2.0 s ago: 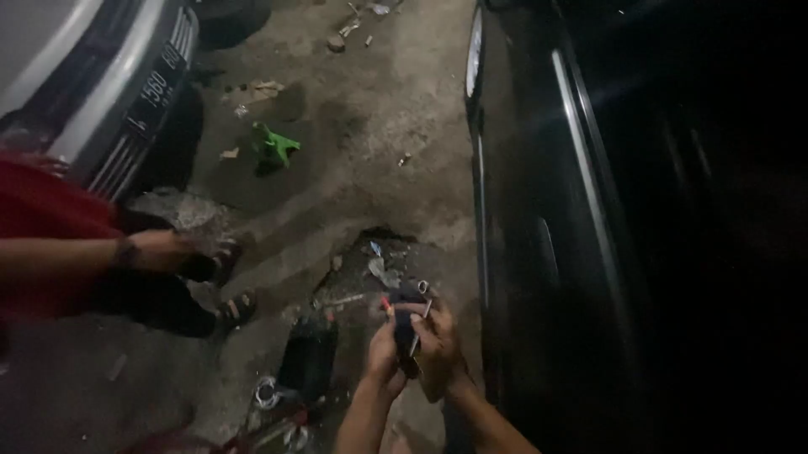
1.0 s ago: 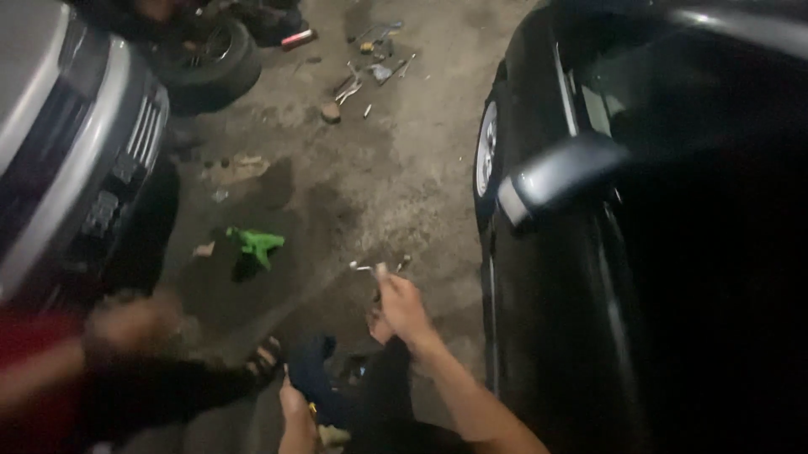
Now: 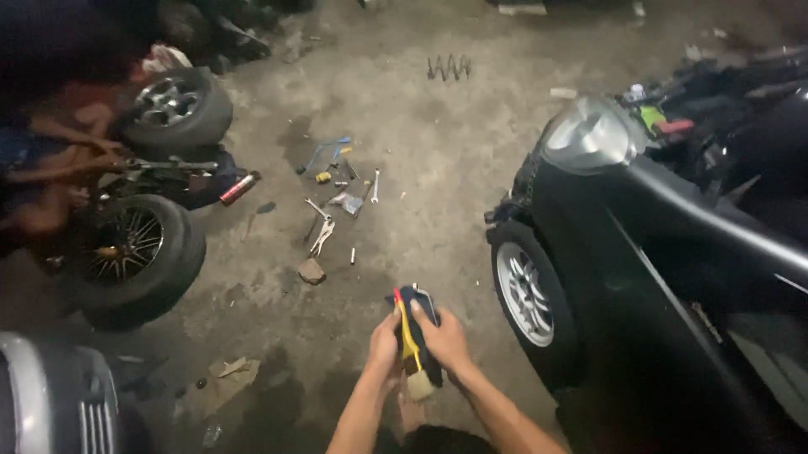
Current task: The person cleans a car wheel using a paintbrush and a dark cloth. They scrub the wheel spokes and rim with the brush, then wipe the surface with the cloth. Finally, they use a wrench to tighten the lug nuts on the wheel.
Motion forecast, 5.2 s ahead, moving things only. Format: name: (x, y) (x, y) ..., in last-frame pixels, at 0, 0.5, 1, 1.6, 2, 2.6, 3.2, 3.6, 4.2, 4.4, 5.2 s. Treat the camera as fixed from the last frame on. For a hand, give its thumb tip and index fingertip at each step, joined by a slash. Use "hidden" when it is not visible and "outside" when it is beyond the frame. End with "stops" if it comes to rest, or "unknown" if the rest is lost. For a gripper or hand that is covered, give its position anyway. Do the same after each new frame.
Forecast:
yellow paintbrush with red tip: (410, 344) (399, 268) (427, 206) (457, 207) (467, 251) (476, 287) hidden hidden (448, 277) (451, 281) (462, 300)
dark cloth: (418, 325) (410, 240) (450, 176) (481, 189) (475, 242) (485, 270) (486, 264) (474, 280) (465, 283) (461, 277) (475, 281)
silver offset ring wrench: (428, 305) (420, 195) (478, 133) hidden hidden hidden hidden (479, 301) (462, 301) (460, 293) (460, 293)
left hand: (397, 314)/(414, 313) (406, 236)/(417, 244) (446, 191)/(448, 203) (489, 197)/(481, 217) unknown
right hand: (413, 307)/(422, 331) (406, 238)/(417, 249) (445, 191)/(444, 202) (493, 201)/(476, 215) (488, 253)/(479, 262) (491, 274)/(484, 282) (482, 278)/(483, 275) (478, 291)/(475, 293) (463, 306)/(465, 309) (479, 299)/(478, 300) (461, 292)/(466, 293)

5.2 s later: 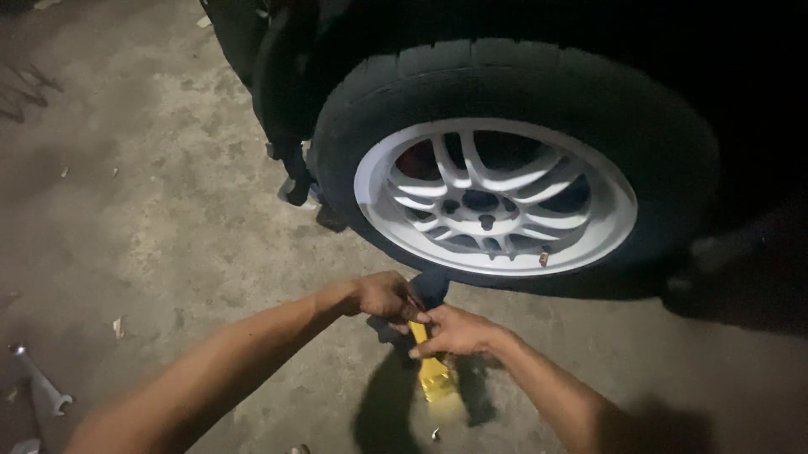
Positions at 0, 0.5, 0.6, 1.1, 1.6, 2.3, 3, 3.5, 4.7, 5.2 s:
yellow paintbrush with red tip: (431, 366) (538, 212) (492, 221) (455, 201) (520, 202) (501, 192) (470, 201) (562, 224) (560, 220) (554, 221)
left hand: (429, 317)/(420, 315) (404, 221)/(422, 189) (412, 218)/(420, 194) (412, 199)/(412, 199) (409, 192)/(408, 195) (405, 194)/(400, 196) (407, 191)/(408, 194) stops
right hand: (412, 358)/(418, 344) (528, 226)/(524, 188) (488, 234)/(478, 201) (462, 209)/(443, 195) (498, 201)/(503, 186) (485, 198)/(484, 181) (466, 219)/(454, 202) (539, 215)/(542, 196) (551, 232)/(544, 209) (555, 231)/(551, 219)

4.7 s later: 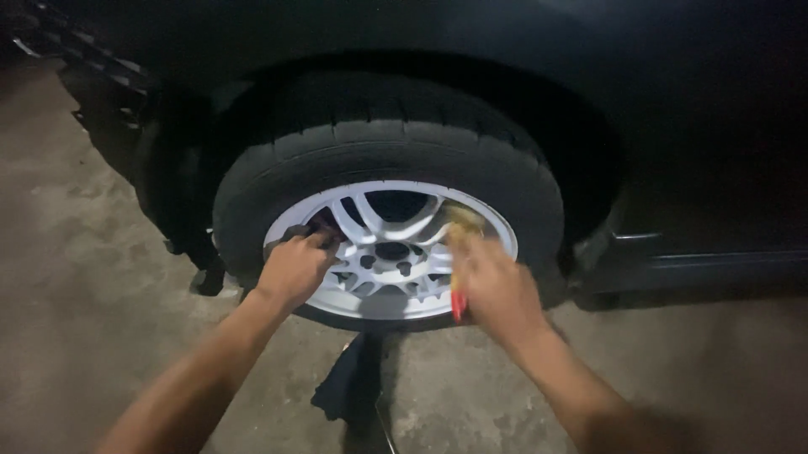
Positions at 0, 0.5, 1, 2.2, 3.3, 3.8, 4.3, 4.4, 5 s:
yellow paintbrush with red tip: (460, 255) (453, 257) (483, 264) (480, 259) (475, 272) (487, 280) (475, 271) (476, 267) (461, 321)
right hand: (455, 267)/(444, 248) (456, 265)/(450, 256) (482, 284)/(476, 263) (482, 291)/(472, 257) (471, 283)/(468, 260) (480, 298)/(477, 277) (478, 302)/(462, 268) (478, 285)/(462, 256) (461, 334)/(454, 319)

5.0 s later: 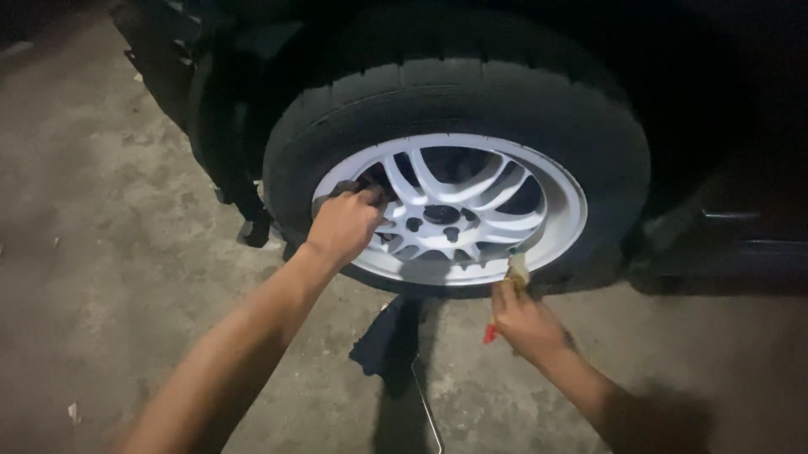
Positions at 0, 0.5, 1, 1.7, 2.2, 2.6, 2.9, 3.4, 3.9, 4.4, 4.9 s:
yellow paintbrush with red tip: (508, 294) (432, 299) (340, 261) (381, 188) (371, 235) (536, 242) (511, 216) (547, 237) (537, 272) (550, 260) (510, 284)
left hand: (376, 216)/(374, 221) (376, 215)/(375, 222) (353, 184)/(356, 183) (307, 167)/(299, 193) (379, 247)/(379, 231) (381, 232)/(380, 233) (381, 224)/(375, 230) (375, 216)/(371, 230) stops
right hand: (506, 307)/(499, 291) (444, 303)/(444, 303) (368, 299)/(371, 300) (392, 179)/(388, 176) (377, 245)/(361, 229) (531, 257)/(522, 236) (495, 224)/(497, 216) (523, 249)/(533, 244) (530, 281)/(538, 271) (532, 264)/(539, 259) (504, 286)/(510, 264)

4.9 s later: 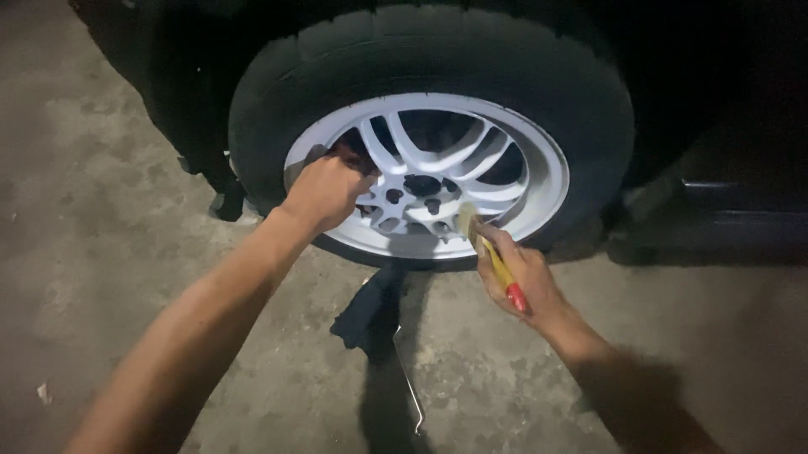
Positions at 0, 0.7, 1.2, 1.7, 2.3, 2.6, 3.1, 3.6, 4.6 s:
yellow paintbrush with red tip: (491, 255) (512, 213) (526, 203) (545, 198) (500, 204) (478, 192) (442, 162) (450, 145) (383, 189)
left hand: (357, 185)/(352, 200) (361, 184)/(353, 199) (365, 183)/(358, 200) (362, 184)/(356, 199) (361, 183)/(360, 198) (365, 183)/(363, 195) (361, 180)/(361, 192) (364, 182)/(360, 194) (323, 236)/(331, 223)
right hand: (485, 256)/(492, 234) (503, 213)/(507, 195) (519, 194)/(516, 185) (524, 196)/(525, 184) (476, 196)/(478, 177) (456, 185)/(453, 171) (426, 146)/(414, 135) (421, 148)/(416, 140) (361, 191)/(356, 175)

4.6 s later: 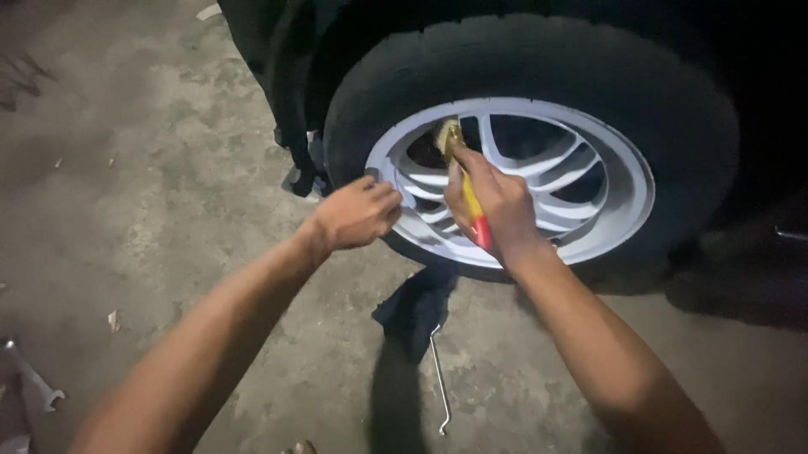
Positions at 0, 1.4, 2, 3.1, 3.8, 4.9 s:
yellow paintbrush with red tip: (466, 184) (457, 230) (472, 242) (499, 239) (496, 238) (485, 276)
left hand: (388, 222)/(397, 211) (400, 184)/(411, 179) (420, 185)/(412, 192) (420, 182)/(409, 192) stops
right hand: (445, 183)/(442, 166) (451, 242)/(445, 217) (476, 256)/(470, 237) (497, 239)/(489, 209) (493, 254)/(487, 232) (486, 279)/(476, 265)

